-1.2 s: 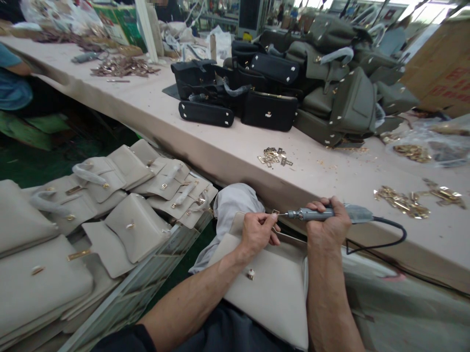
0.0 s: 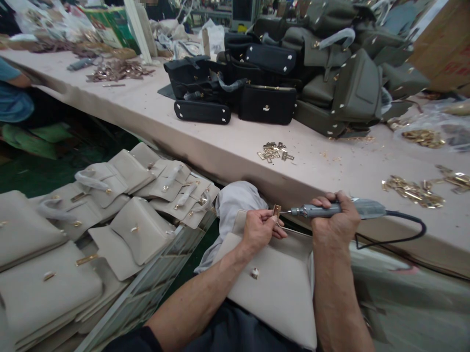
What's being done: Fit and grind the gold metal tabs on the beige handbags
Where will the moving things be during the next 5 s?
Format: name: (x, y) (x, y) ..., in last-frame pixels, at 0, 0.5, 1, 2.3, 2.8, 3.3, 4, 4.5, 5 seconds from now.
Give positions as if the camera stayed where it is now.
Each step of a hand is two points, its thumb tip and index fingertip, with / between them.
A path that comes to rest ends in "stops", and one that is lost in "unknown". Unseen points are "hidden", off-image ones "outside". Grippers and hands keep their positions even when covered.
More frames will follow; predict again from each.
grey corded rotary tool: (342, 209) (348, 207) (347, 207) (336, 204) (315, 200) (340, 208) (346, 214) (348, 220) (359, 229)
left hand: (283, 215)/(284, 223) (284, 215)/(284, 223) (282, 217)/(284, 223) (281, 221)/(285, 226) (278, 224)/(286, 229) (278, 223)/(284, 228) (279, 224)/(283, 228) (280, 221)/(284, 230) (283, 216)/(284, 231)
right hand: (337, 193)/(341, 200) (333, 190)/(339, 196) (330, 191)/(336, 197) (309, 186)/(318, 192) (285, 188)/(294, 193) (311, 187)/(319, 192) (316, 190)/(323, 197) (318, 195)/(324, 200) (328, 202)/(332, 207)

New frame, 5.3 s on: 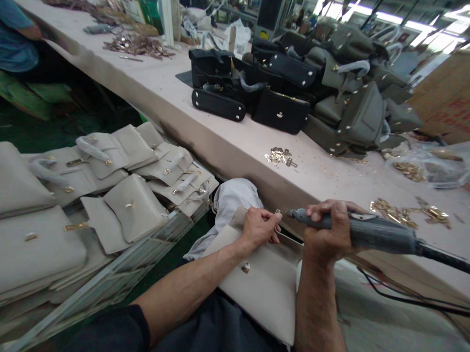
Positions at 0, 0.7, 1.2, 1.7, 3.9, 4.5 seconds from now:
grey corded rotary tool: (360, 231) (361, 232) (363, 233) (361, 225) (387, 219) (382, 190)
beige handbag: (260, 278) (260, 278) (260, 278) (260, 279) (272, 252) (274, 237)
right hand: (336, 204)/(337, 210) (336, 207)/(340, 211) (340, 207)/(342, 211) (337, 201)/(339, 209) (379, 203)/(373, 206) (389, 179)/(391, 184)

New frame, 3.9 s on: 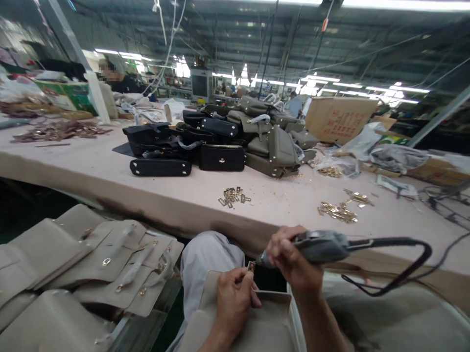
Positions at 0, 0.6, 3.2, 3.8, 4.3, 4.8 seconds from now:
grey corded rotary tool: (310, 247) (319, 198) (315, 198) (304, 241) (287, 255) (274, 255)
beige handbag: (250, 323) (248, 299) (244, 305) outside stops
gold metal tab: (251, 267) (248, 256) (244, 255) (243, 259) stops
left hand: (254, 268)/(256, 286) (252, 259)/(253, 272) (249, 260)/(250, 268) (246, 265)/(249, 264) (243, 266)/(247, 268) (242, 271)/(247, 269)
right hand: (299, 233)/(298, 236) (319, 188)/(322, 191) (313, 187)/(317, 192) (293, 228)/(298, 232) (269, 239)/(274, 243) (252, 241)/(255, 247)

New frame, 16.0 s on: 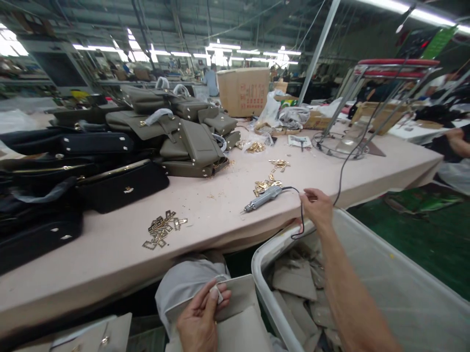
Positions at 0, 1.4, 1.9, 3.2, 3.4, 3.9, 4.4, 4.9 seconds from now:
beige handbag: (228, 321) (221, 331) (219, 336) (221, 345) (219, 345) outside outside outside
gold metal tab: hidden (275, 179) (291, 176) (268, 204) (261, 209) (229, 245) (214, 277) (205, 312)
left hand: (219, 289)/(215, 282) (215, 304)/(213, 293) (213, 307)/(212, 296) (214, 301)/(213, 290) (213, 301)/(213, 290) (205, 307)/(199, 307) (208, 307)/(203, 308) (208, 313)/(205, 309)
right hand: (301, 195)/(303, 191) (275, 181)/(278, 181) (290, 178)/(291, 175) (268, 199)/(270, 197) (263, 204)/(264, 201) (231, 241)/(234, 234) (214, 274)/(215, 266) (201, 308)/(202, 303)

